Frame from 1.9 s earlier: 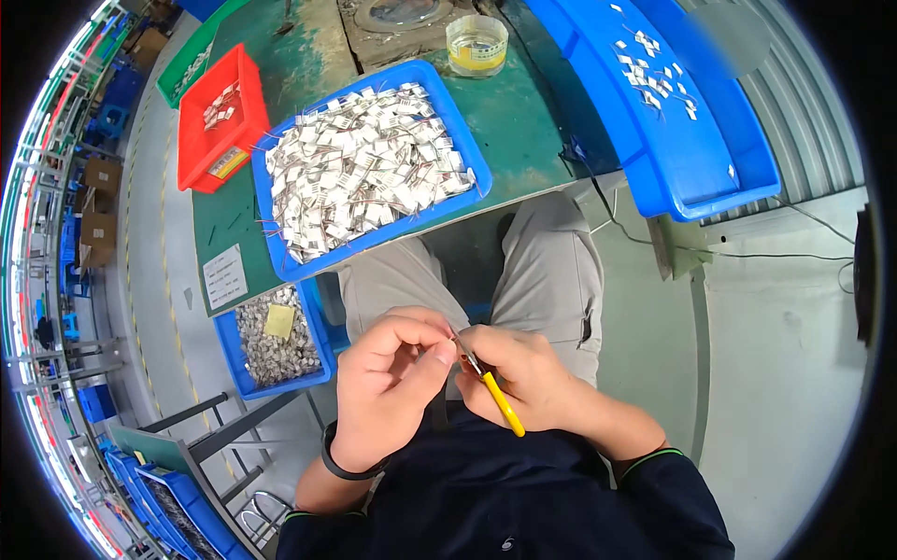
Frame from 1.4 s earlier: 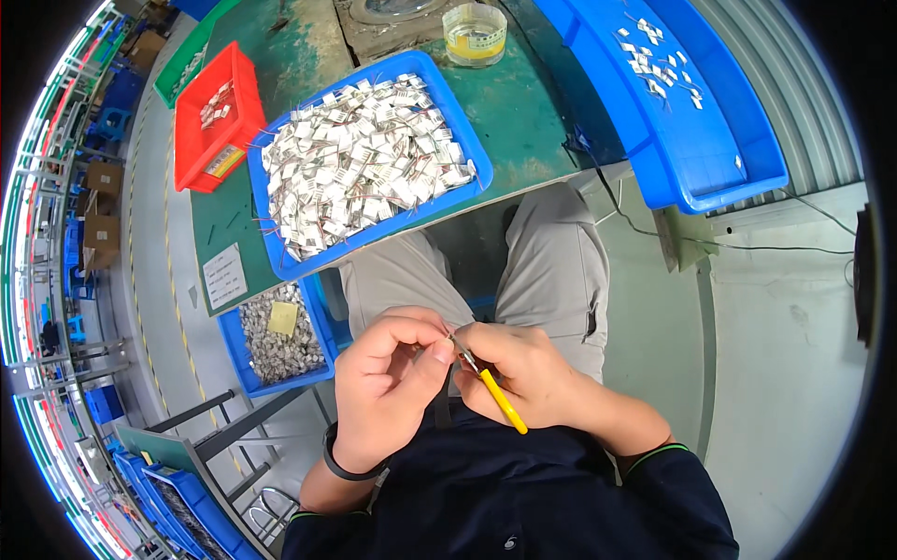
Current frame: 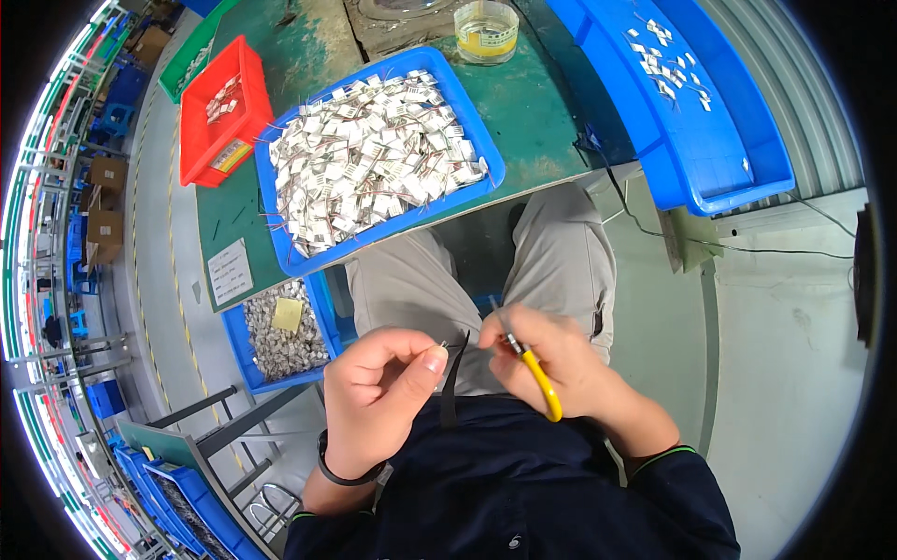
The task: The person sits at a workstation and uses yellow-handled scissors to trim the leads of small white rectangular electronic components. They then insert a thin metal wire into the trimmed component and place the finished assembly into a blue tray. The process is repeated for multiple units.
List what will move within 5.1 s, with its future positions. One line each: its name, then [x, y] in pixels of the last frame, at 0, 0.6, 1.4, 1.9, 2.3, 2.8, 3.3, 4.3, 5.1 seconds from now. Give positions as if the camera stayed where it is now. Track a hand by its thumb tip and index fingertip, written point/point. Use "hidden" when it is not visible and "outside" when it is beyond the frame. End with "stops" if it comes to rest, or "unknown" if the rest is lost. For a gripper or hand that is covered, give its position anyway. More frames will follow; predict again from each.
yellow and red handled scissors: [530, 363] [510, 371] [211, 156] [194, 156] stops
small white component with wire leads: [443, 350] [444, 355] [305, 361] [262, 300] [407, 250] [543, 164] [570, 95] [569, 73] [304, 173]
left hand: [436, 356]/[434, 352] [440, 352]/[439, 342] [294, 358]/[294, 352] [260, 320]/[249, 303] [341, 306]/[311, 245] [477, 204]/[437, 129] [481, 210]/[448, 144] [511, 167]/[481, 93] [310, 212]/[300, 176]
right hand: [501, 362]/[495, 341] [475, 377]/[468, 355] [220, 150]/[220, 132] [247, 260]/[263, 287] [412, 265]/[403, 235] [569, 170]/[544, 154] [593, 91]/[551, 89] [590, 81]/[568, 72] [300, 141]/[308, 154]

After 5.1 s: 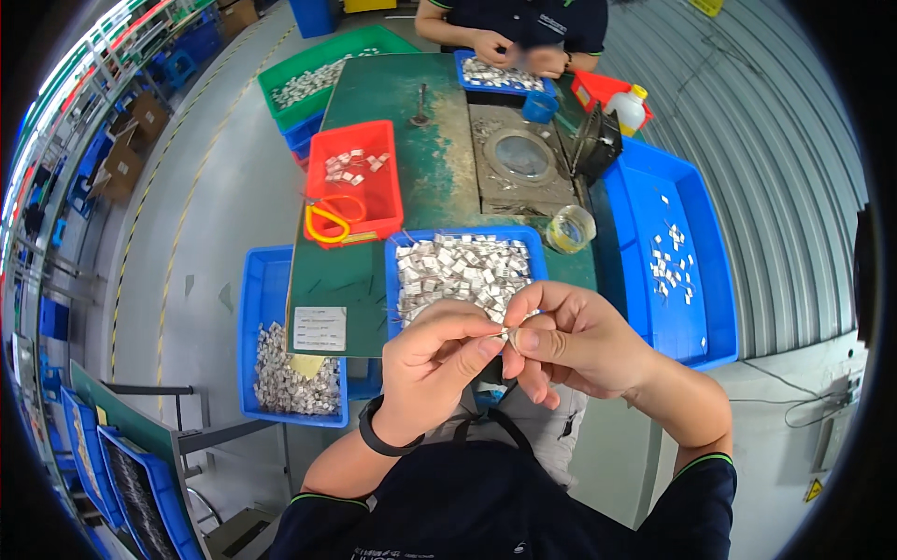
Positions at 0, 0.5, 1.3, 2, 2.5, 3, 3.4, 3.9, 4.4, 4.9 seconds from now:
yellow and red handled scissors: [328, 217] [328, 217] [328, 231] [364, 284] [438, 395] [467, 384] [484, 392] [450, 422] [452, 415] [457, 418]
small white component with wire leads: [505, 333] [374, 344] [358, 356] [350, 397] [404, 407] [410, 388] [411, 385] [416, 382] [427, 417] [426, 417]
left hand: [490, 349]/[493, 329] [373, 351]/[372, 337] [340, 346]/[340, 332] [332, 380]/[332, 361] [383, 393]/[375, 374] [398, 383]/[379, 359] [396, 380]/[368, 359] [407, 383]/[379, 363] [411, 392]/[385, 373] [413, 392]/[385, 378]
right hand: [529, 331]/[509, 324] [364, 214]/[375, 210] [315, 213]/[334, 200] [353, 300]/[341, 263] [410, 389]/[402, 366] [419, 396]/[425, 356] [438, 395]/[446, 355] [430, 418]/[440, 386] [423, 406]/[435, 377] [426, 415]/[436, 385]

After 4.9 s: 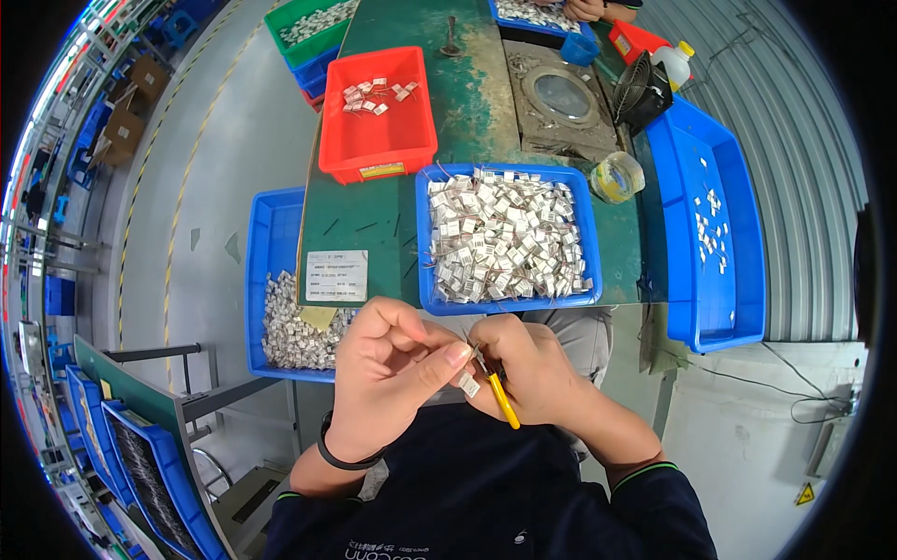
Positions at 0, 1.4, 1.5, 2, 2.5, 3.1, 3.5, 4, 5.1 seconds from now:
yellow and red handled scissors: [495, 382] [482, 386] [480, 387] [478, 387] [478, 384] [476, 390] [475, 390] [483, 370] [484, 373]
small white component with wire leads: [468, 384] [467, 384] [466, 384] [466, 379] [465, 377] [466, 378] [465, 376] [440, 376] [463, 369]
left hand: [453, 354]/[419, 336] [449, 365]/[425, 347] [449, 366]/[425, 348] [449, 362]/[424, 344] [448, 361]/[419, 345] [451, 359]/[408, 351] [451, 360]/[406, 350] [441, 358]/[414, 330] [451, 350]/[408, 327]
right hand: [460, 378]/[475, 343] [469, 364]/[474, 340] [472, 362]/[474, 340] [474, 360]/[473, 335] [476, 357]/[476, 336] [475, 361]/[473, 336] [475, 361]/[473, 336] [490, 353]/[485, 339] [476, 358]/[481, 331]

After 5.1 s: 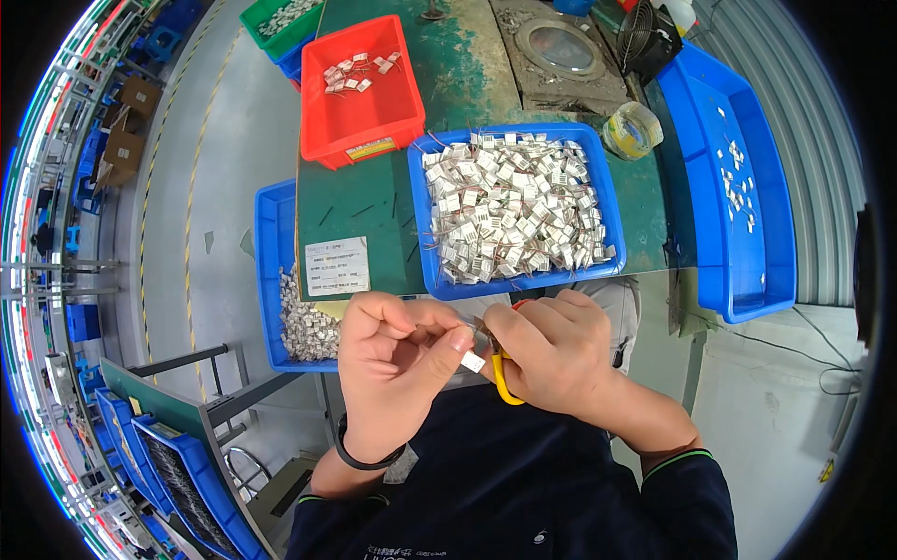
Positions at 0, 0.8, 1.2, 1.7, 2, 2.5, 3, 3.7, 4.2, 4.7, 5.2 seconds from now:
yellow and red handled scissors: [498, 361] [495, 359] [495, 359] [494, 359] [490, 358] [490, 358] [492, 359] [469, 207] [342, 123] [362, 96] [362, 96]
small white component with wire leads: [472, 361] [471, 364] [471, 364] [475, 363] [474, 357] [475, 359] [477, 359] [449, 357] [392, 367] [443, 325] [515, 253]
left hand: [458, 341]/[408, 320] [458, 342]/[407, 324] [458, 342]/[407, 324] [459, 341]/[409, 327] [456, 341]/[405, 333] [452, 340]/[401, 328] [454, 341]/[404, 328] [439, 332]/[400, 316] [381, 345]/[349, 332] [441, 328]/[387, 336] [456, 281]/[433, 248]
right hand: [489, 344]/[491, 316] [476, 345]/[496, 318] [470, 346]/[494, 318] [486, 336]/[497, 316] [494, 332]/[494, 310] [491, 333]/[491, 312] [480, 334]/[489, 312] [471, 215]/[461, 171] [345, 125]/[346, 106] [443, 279]/[434, 307] [527, 272]/[505, 243]

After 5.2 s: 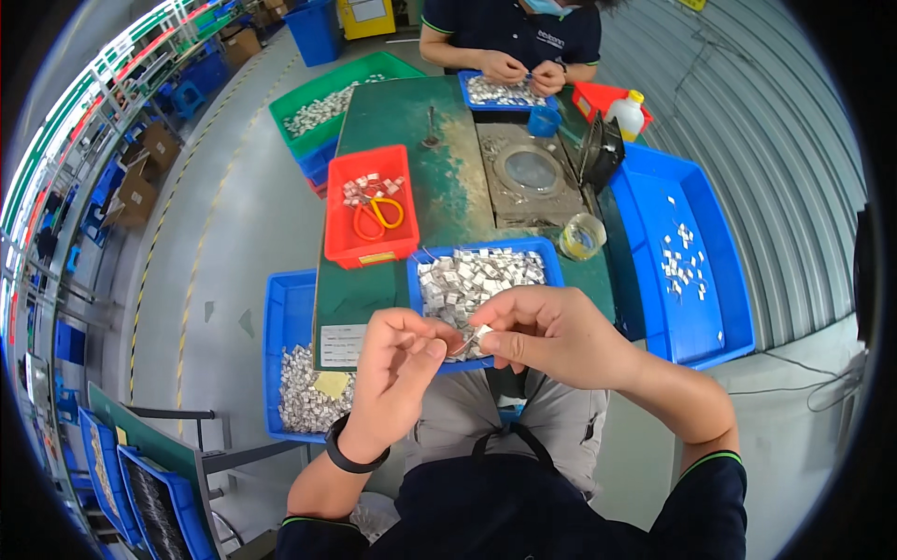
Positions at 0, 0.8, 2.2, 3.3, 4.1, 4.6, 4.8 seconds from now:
small white component with wire leads: [481, 332] [548, 315] [604, 365] [584, 228] [538, 168] [560, 226] [570, 237]
left hand: [441, 351]/[427, 328] [510, 340]/[485, 304] [585, 389]/[579, 342] [443, 359]/[441, 336] [455, 378]/[453, 356] [523, 263]/[513, 239] [556, 247]/[544, 213]
right hand: [488, 343]/[475, 326] [556, 323]/[543, 309] [622, 371]/[605, 363] [593, 227]/[590, 226] [545, 171]/[544, 175] [567, 223]/[568, 229] [580, 234]/[580, 242]

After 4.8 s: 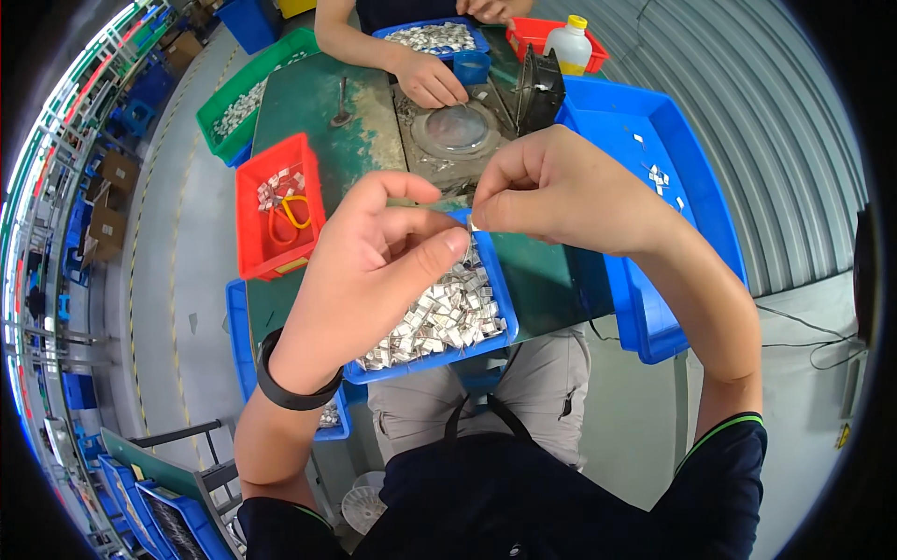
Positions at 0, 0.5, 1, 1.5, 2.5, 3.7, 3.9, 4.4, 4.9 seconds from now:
small white component with wire leads: [472, 223] [486, 233] [490, 263] [492, 273] [454, 131] hidden hidden hidden hidden
left hand: [450, 242]/[433, 197] [475, 262]/[457, 204] [478, 289]/[462, 223] [468, 300]/[468, 225] [436, 438]/[429, 420] [463, 434]/[462, 423] [460, 409]/[462, 397] [462, 345]/[458, 332] [445, 316]/[440, 308]
right hand: [483, 218]/[491, 224] [497, 231]/[503, 237] [504, 261]/[506, 259] [508, 269]/[512, 268] [458, 124]/[465, 125] [667, 219]/[667, 208] [526, 296]/[528, 284] [499, 317]/[504, 306] [489, 283]/[501, 277]

